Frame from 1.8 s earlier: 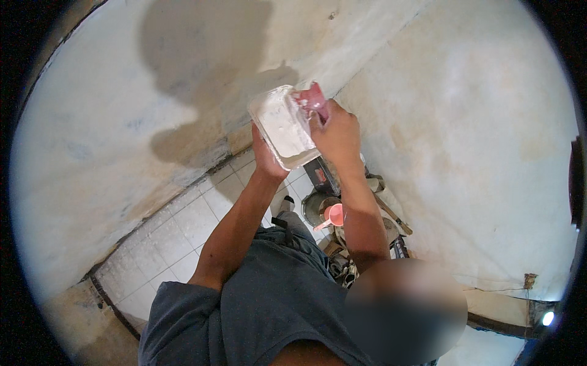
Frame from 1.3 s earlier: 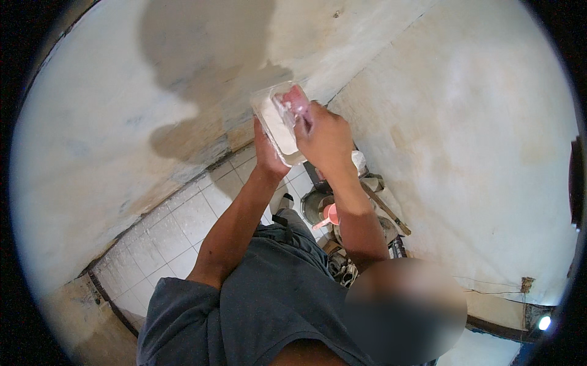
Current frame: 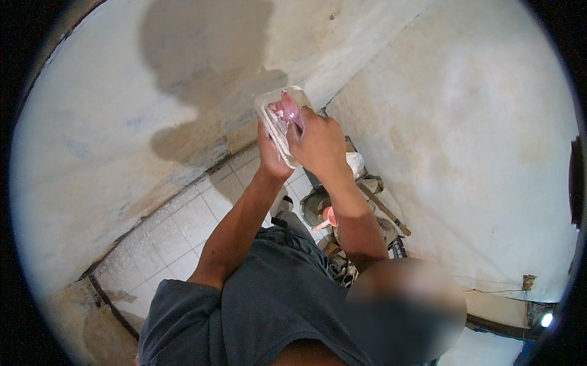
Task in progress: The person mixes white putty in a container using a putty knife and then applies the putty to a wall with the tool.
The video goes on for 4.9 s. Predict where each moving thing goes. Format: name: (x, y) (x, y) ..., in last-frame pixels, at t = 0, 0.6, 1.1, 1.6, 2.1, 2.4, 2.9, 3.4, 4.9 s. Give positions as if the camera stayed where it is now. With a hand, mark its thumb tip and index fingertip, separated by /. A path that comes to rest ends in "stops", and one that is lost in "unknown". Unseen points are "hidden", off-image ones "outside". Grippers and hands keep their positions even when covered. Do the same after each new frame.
red putty knife: (285, 112) (302, 108) (302, 108) (297, 110) (306, 106) (304, 103) (293, 107) (302, 108) (301, 105)
right hand: (293, 127)/(303, 122) (306, 120)/(317, 120) (307, 125)/(314, 122) (304, 123)/(315, 122) (312, 119)/(319, 118) (311, 118)/(318, 114) (307, 120)/(311, 115) (311, 122)/(313, 119) (308, 125)/(312, 122)

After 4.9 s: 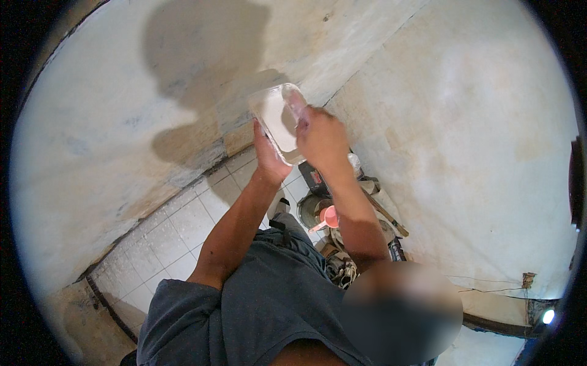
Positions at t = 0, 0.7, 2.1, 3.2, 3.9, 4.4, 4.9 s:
red putty knife: (296, 104) (292, 106) (276, 118) (303, 103) (305, 103) (283, 134) (297, 121)
left hand: (262, 115)/(284, 102) (258, 119)/(282, 104) (256, 117)/(277, 105) (252, 117)/(280, 101) (259, 118)/(288, 106) (259, 118)/(282, 108) (248, 118)/(278, 102)
right hand: (303, 124)/(307, 120) (296, 125)/(293, 111) (283, 129)/(287, 127) (308, 116)/(312, 113) (309, 113)/(317, 113) (297, 147)/(296, 138) (302, 139)/(300, 129)

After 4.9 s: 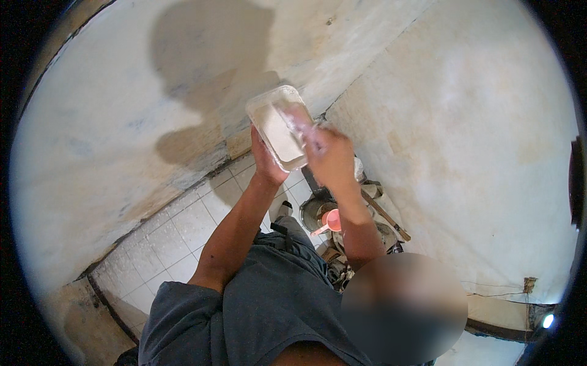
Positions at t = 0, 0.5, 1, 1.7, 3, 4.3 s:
clear plastic container of white putty: (283, 128) (283, 127) (282, 140) (275, 154) (269, 149) (263, 138)
red putty knife: (300, 124) (314, 123) (322, 119) (322, 111) (296, 122) (273, 119)
left hand: (252, 121)/(282, 105) (260, 120)/(293, 108) (258, 135)/(285, 123) (252, 148)/(280, 135) (244, 141)/(274, 127) (224, 130)/(262, 111)
right hand: (305, 142)/(303, 133) (330, 124)/(325, 120) (330, 128)/(326, 119) (329, 119)/(327, 118) (309, 115)/(306, 109) (276, 136)/(278, 132)

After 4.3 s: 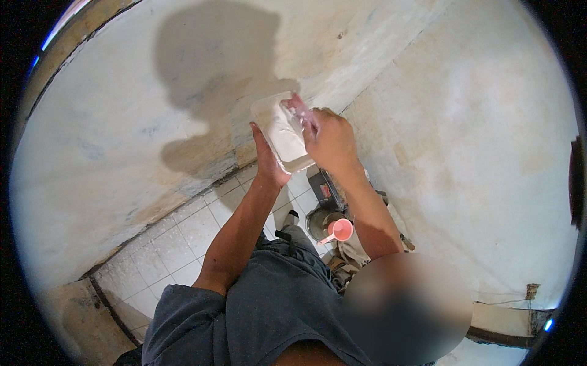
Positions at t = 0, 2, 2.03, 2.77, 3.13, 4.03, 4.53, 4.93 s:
clear plastic container of white putty: (287, 132) (288, 126) (293, 125) (305, 117) (318, 115) (289, 110) (283, 112) (284, 111)
red putty knife: (301, 112) (295, 110) (293, 109) (310, 100) (321, 98) (295, 89) (282, 99) (289, 88)
left hand: (251, 123)/(286, 107) (263, 116)/(288, 103) (262, 115)/(289, 102) (276, 106)/(302, 93) (294, 102)/(316, 92) (264, 107)/(279, 91) (261, 109)/(276, 92) (259, 110)/(273, 93)
right hand: (303, 127)/(305, 124) (299, 121)/(306, 119) (301, 120)/(307, 118) (318, 110)/(323, 108) (332, 109)/(338, 109) (303, 96)/(309, 98) (291, 103)/(300, 102) (296, 94)/(304, 95)

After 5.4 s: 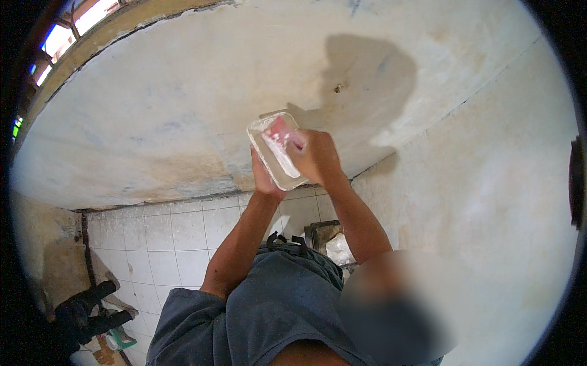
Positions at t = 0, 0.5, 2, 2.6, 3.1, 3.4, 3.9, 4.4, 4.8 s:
red putty knife: (280, 137) (294, 129) (278, 134) (288, 138) (305, 131) (288, 141) (303, 140) stops
right hand: (289, 143)/(301, 145) (301, 139)/(308, 141) (283, 142)/(291, 144) (296, 143)/(303, 146) (310, 137)/(317, 143) (295, 147)/(302, 150) (307, 150)/(316, 154) (313, 147)/(320, 152) (314, 145)/(318, 148)

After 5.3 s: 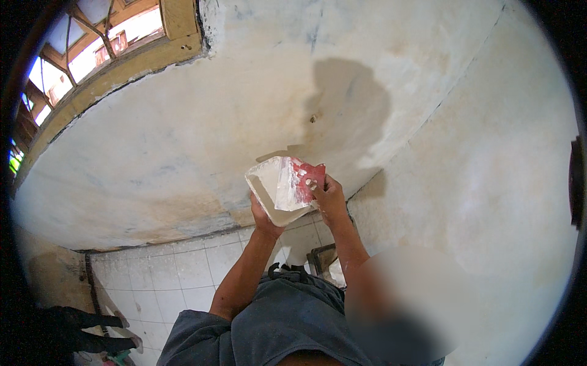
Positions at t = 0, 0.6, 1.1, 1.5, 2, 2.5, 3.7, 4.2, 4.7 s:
clear plastic container of white putty: (281, 191) (253, 209) (223, 229) (213, 229) (232, 229) (257, 219) (281, 211) (284, 215) (273, 217)
red putty knife: (299, 183) (320, 170) (311, 175) (372, 143) (358, 163) (373, 140) (329, 148) (383, 35) (338, 143)
left hand: (257, 184)/(279, 168) (231, 209)/(244, 195) (202, 230)/(213, 216) (193, 229)/(206, 213) (211, 226)/(226, 213) (237, 217)/(249, 204) (261, 209)/(274, 194) (265, 215)/(278, 199) (253, 215)/(265, 200)
right hand: (310, 182)/(309, 182) (322, 169)/(323, 166) (312, 173)/(317, 171) (359, 138)/(365, 137) (360, 161)/(362, 161) (366, 144)/(367, 144) (332, 159)/(329, 144) (398, 49)/(389, 34) (344, 160)/(340, 148)

